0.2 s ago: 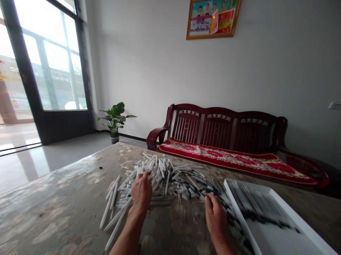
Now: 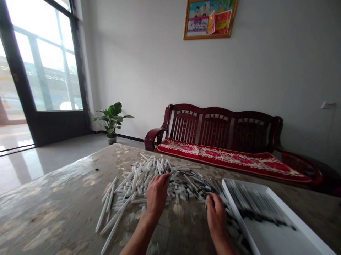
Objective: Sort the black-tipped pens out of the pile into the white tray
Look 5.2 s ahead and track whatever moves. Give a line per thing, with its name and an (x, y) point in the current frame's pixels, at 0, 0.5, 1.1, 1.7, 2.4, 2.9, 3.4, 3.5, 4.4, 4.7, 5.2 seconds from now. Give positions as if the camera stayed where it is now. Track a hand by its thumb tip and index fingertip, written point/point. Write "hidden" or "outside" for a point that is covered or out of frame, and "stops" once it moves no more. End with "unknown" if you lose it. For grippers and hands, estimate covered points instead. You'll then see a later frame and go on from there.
translucent white pen barrel: (164, 176) (177, 185) (178, 189) (188, 196) (190, 195) (186, 194) stops
left hand: (167, 180)/(169, 175) (181, 189)/(185, 187) (184, 194)/(188, 193) (190, 200)/(192, 199) (194, 192)/(192, 193) (191, 194)/(189, 193) (190, 191)/(188, 191) stops
right hand: (209, 196)/(206, 195) (209, 197)/(206, 197) (210, 198)/(207, 199) (196, 198)/(196, 188) (203, 194)/(201, 195) unknown

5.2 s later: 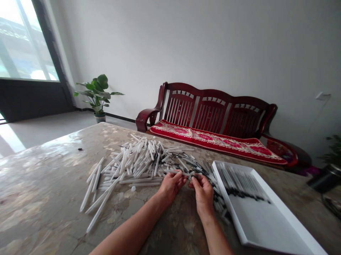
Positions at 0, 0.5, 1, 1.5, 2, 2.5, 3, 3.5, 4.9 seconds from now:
left hand: (183, 171)/(180, 172) (184, 173)/(180, 173) (185, 173)/(182, 176) (184, 174)/(181, 177) (185, 175)/(182, 179) (185, 175)/(182, 179) (185, 175)/(181, 179) (184, 174)/(181, 178) (178, 168)/(178, 171)
right hand: (193, 176)/(194, 175) (193, 178)/(193, 177) (193, 180)/(192, 180) (194, 181)/(192, 183) (194, 181)/(192, 186) (192, 182)/(190, 187) (191, 182)/(188, 190) (192, 181)/(188, 191) (198, 183)/(195, 181)

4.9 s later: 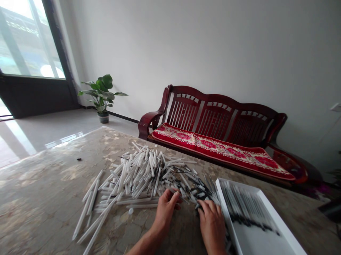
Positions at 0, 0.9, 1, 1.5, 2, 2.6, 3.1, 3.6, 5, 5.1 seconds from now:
translucent white pen barrel: (175, 193) (181, 196) (180, 195) (181, 197) (183, 199) (190, 200) (218, 199) (237, 199) hidden hidden
left hand: (180, 191)/(179, 192) (180, 191)/(178, 194) (179, 191)/(177, 193) (180, 193)/(178, 195) (183, 197)/(181, 198) (189, 203)/(188, 198) (192, 205)/(190, 204) (190, 208)/(189, 207) (180, 188)/(178, 190) (177, 185)/(175, 188)
right hand: (200, 206)/(197, 202) (196, 205)/(194, 201) (195, 206)/(192, 202) (195, 206)/(192, 203) (193, 205)/(190, 204) (201, 199)/(198, 196) unknown

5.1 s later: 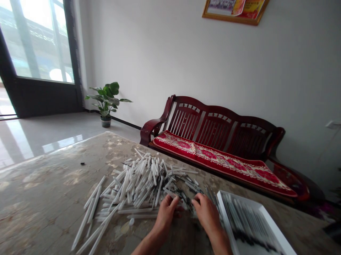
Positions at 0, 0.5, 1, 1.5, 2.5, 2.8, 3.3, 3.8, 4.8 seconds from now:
translucent white pen barrel: (172, 194) (168, 192) (167, 191) (168, 192) (175, 196) (174, 196) (174, 196) (176, 198) (182, 203)
thin black pen refill: hidden (191, 198) (191, 208) (190, 207) hidden hidden hidden hidden hidden
left hand: (180, 196)/(178, 199) (173, 190)/(171, 192) (171, 189)/(169, 191) (173, 189)/(171, 192) (181, 195)/(178, 196) (180, 194)/(177, 196) (181, 195)/(177, 196) (182, 196)/(178, 197) (184, 202)/(181, 202)
right hand: (193, 201)/(192, 204) (200, 204)/(197, 203) (203, 217)/(198, 217) (203, 216)/(198, 216) unknown

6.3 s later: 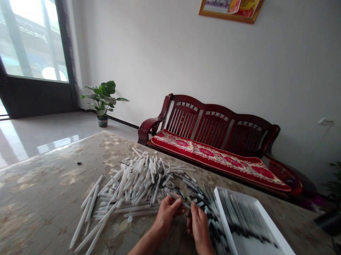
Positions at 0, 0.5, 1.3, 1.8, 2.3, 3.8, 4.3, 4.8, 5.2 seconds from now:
translucent white pen barrel: (181, 200) (182, 200) (174, 193) (173, 193) (179, 196) (191, 199) (238, 203) (232, 207) hidden
left hand: (183, 199)/(180, 199) (186, 202)/(184, 200) (180, 194)/(181, 196) (178, 193)/(178, 192) (179, 194)/(178, 193) (187, 203)/(182, 196) (184, 199)/(182, 196) (182, 194)/(182, 201) (161, 185)/(164, 195)
right hand: (192, 201)/(187, 214) (194, 200)/(195, 215) (200, 207)/(192, 202) (200, 208)/(195, 205) (194, 206)/(188, 202) (200, 198)/(197, 197) (234, 192)/(239, 198) (233, 197)/(234, 200) (186, 203)/(181, 200)

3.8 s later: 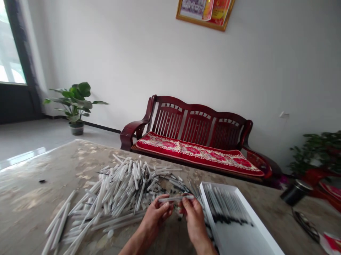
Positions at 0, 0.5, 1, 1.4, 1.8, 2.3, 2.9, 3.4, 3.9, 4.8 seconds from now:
translucent white pen barrel: (175, 199) (220, 194) (216, 199) hidden hidden hidden hidden hidden hidden hidden
left hand: (171, 204)/(167, 197) (169, 200)/(167, 198) (166, 195)/(167, 203) (144, 190)/(148, 200) (146, 194)/(150, 204) (146, 194)/(153, 200) (161, 196)/(164, 206) (168, 206)/(169, 208) (160, 201)/(156, 204) (154, 194)/(154, 197)
right hand: (184, 196)/(182, 195) (217, 185)/(220, 189) (216, 189)/(217, 192) (172, 204)/(167, 202) (149, 205)/(146, 205) (158, 209)/(152, 208) (181, 213)/(177, 209) (179, 216)/(173, 209) (184, 213)/(181, 208) (184, 204)/(181, 203)

